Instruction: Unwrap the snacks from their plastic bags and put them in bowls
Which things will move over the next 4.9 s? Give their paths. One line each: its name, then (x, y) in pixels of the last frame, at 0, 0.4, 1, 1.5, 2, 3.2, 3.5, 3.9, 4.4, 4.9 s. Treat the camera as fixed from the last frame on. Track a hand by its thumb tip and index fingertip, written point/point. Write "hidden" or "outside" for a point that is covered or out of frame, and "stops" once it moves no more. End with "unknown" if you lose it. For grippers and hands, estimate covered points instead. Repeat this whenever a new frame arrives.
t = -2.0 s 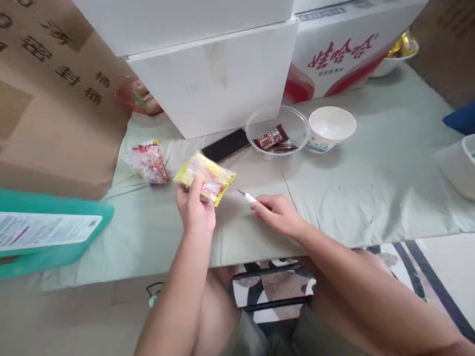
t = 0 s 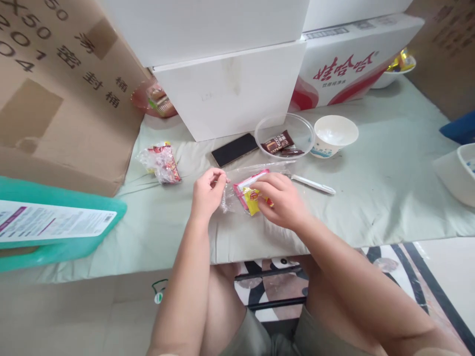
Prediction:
yellow and pink snack packets: (250, 193) (252, 194) (252, 202) (255, 199) (249, 198) (215, 174) (244, 175) (307, 177) (276, 135) (291, 145)
clear plastic wrap: (241, 188) (231, 191) (234, 217) (253, 227) (253, 227) (240, 208) (246, 200) (246, 200) (255, 200) (264, 207)
left hand: (224, 175)/(226, 178) (214, 176)/(216, 177) (192, 175)/(194, 171) (259, 203)/(247, 182) (246, 201)/(244, 189) (219, 186)/(210, 161) unknown
right hand: (265, 194)/(251, 189) (263, 202)/(259, 206) (274, 207)/(259, 204) (272, 212)/(257, 198) (269, 208)/(263, 177) (273, 208)/(264, 199) (266, 209)/(259, 195) (306, 172)/(306, 161) (282, 129)/(283, 105) (286, 193)/(278, 187)

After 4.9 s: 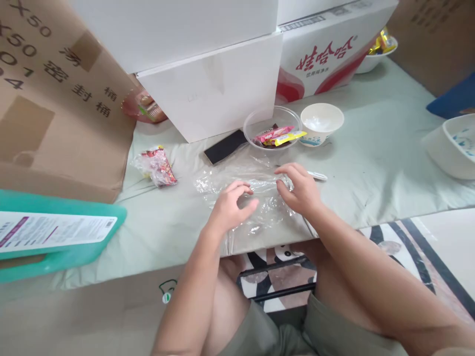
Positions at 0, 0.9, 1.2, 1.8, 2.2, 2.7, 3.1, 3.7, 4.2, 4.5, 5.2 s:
clear plastic wrap: (256, 198) (249, 190) (240, 189) (238, 186) (237, 182) (238, 192) (247, 190) (261, 207) (258, 188) (260, 191) (262, 177)
left hand: (258, 205)/(256, 198) (228, 213)/(232, 215) (216, 196)/(216, 195) (205, 179)/(206, 184) (198, 179)/(201, 184) (205, 185)/(195, 176) (241, 196)/(250, 182) (255, 232)/(261, 212) (247, 222)/(255, 224) (257, 233)/(256, 200) (248, 186)/(244, 177)
right hand: (278, 183)/(269, 177) (285, 204)/(281, 201) (275, 202)/(273, 201) (274, 180)/(279, 182) (267, 178)/(269, 175) (269, 186)/(260, 176) (251, 215)/(248, 190) (277, 203)/(263, 199) (287, 234)/(262, 216) (274, 206)/(275, 209) (283, 180)/(283, 161)

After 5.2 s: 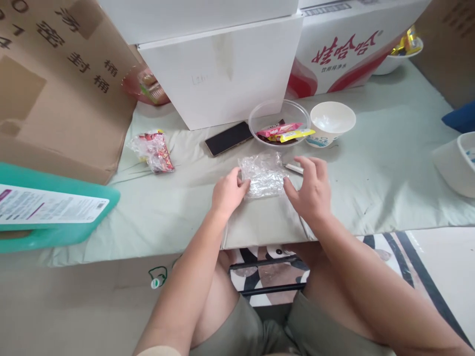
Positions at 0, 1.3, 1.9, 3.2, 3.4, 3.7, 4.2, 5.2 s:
clear plastic wrap: (262, 174) (258, 183) (254, 181) (305, 173) (312, 154) (341, 107) hidden hidden
left hand: (246, 181)/(243, 172) (241, 189)/(242, 178) (237, 179)/(241, 172) (304, 155)/(297, 161) (316, 149)/(303, 144) (332, 102)/(339, 100) (353, 118)/(352, 119) (149, 173)/(142, 192)
right hand: (283, 180)/(286, 160) (273, 189)/(272, 192) (259, 201)/(252, 183) (318, 164)/(308, 164) (318, 161)/(322, 136) (326, 150)/(326, 137) (327, 147)/(322, 141) (159, 166)/(166, 139)

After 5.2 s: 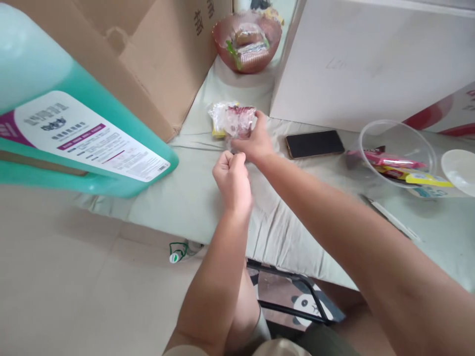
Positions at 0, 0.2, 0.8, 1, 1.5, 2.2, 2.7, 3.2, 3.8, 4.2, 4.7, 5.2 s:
white utility knife: (390, 218) (390, 218) (390, 218) (390, 218) (396, 219) (379, 203) (364, 199) (345, 196) (366, 205) (381, 210) stops
red snack packets: (240, 122) (269, 138) (364, 201) (356, 197) (335, 187) (337, 183) (349, 185) (339, 178) (324, 168) (355, 189) (342, 202) (356, 204)
clear plastic wrap: (239, 122) (268, 138) (366, 201) (358, 198) (336, 187) (336, 183) (348, 185) (337, 177) (320, 168) (352, 188) (338, 201) (345, 200)
left hand: (245, 153)/(231, 171) (250, 150)/(236, 170) (370, 208)/(370, 184) (352, 201)/(356, 181) (335, 194)/(334, 175) (357, 190)/(318, 155) (364, 197)/(337, 161) (353, 183)/(325, 152) (335, 160)/(312, 145) (370, 183)/(331, 153) (325, 177)/(319, 181) (315, 176)/(307, 162)
right hand: (231, 142)/(247, 114) (261, 149)/(275, 122) (357, 210)/(365, 189) (376, 217)/(379, 202) (388, 224)/(381, 222) (387, 205)/(364, 210) (367, 201)/(345, 208) (347, 205)/(335, 218) (373, 212)/(366, 207) (349, 215)/(347, 191) (369, 228)/(350, 224) (393, 216)/(395, 197)

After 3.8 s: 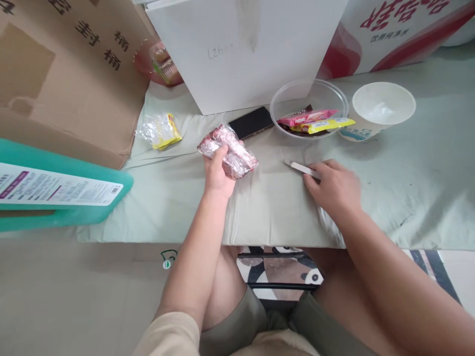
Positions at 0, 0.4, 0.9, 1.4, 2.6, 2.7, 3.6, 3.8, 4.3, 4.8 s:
white utility knife: (304, 170) (320, 171) stops
red snack packets: (228, 152) (265, 161) (265, 176) (275, 173) (276, 185) (276, 185) (264, 184) (269, 180) (297, 174) (377, 69)
clear plastic wrap: (228, 152) (264, 161) (263, 175) (262, 174) (267, 198) (268, 202) (248, 200) (244, 189) (258, 179) (258, 181)
left hand: (227, 142)/(221, 134) (260, 153)/(239, 136) (245, 158)/(243, 163) (234, 160)/(226, 150) (258, 186)/(256, 173) (261, 202)/(263, 175) (249, 184)/(243, 189) (245, 172)/(245, 172) (237, 159)/(234, 160) (233, 157)/(229, 161)
right hand: (308, 175)/(307, 172) (279, 185)/(271, 164) (302, 192)/(285, 193) (307, 174)/(303, 156) (298, 190)/(289, 164) (300, 184)/(295, 157) (266, 197)/(256, 166) (266, 195)/(260, 163) (279, 179)/(289, 157) (342, 82)/(381, 14)

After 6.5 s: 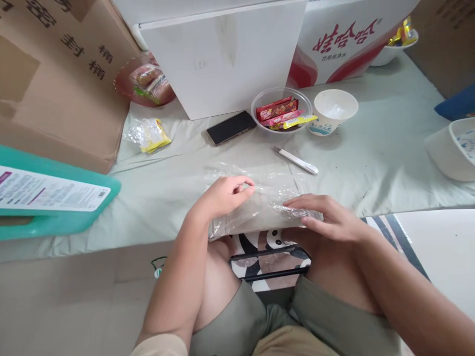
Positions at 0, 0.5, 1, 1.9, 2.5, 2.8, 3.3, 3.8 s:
clear plastic wrap: (263, 201) (258, 184) (257, 185) (265, 180) (259, 192) (266, 189) (265, 200) (267, 164)
left hand: (253, 190)/(255, 191) (247, 186)/(254, 171) (239, 183)/(245, 170) (228, 188)/(224, 189) (227, 199)/(222, 197) (244, 192)/(239, 182) (262, 183)/(256, 174) (258, 155)/(244, 162)
right hand: (300, 220)/(285, 212) (264, 177)/(257, 164) (290, 232)/(275, 201) (307, 167)/(305, 175) (294, 154)/(297, 140) (300, 157)/(299, 145) (276, 193)/(260, 187) (294, 168)/(294, 153)

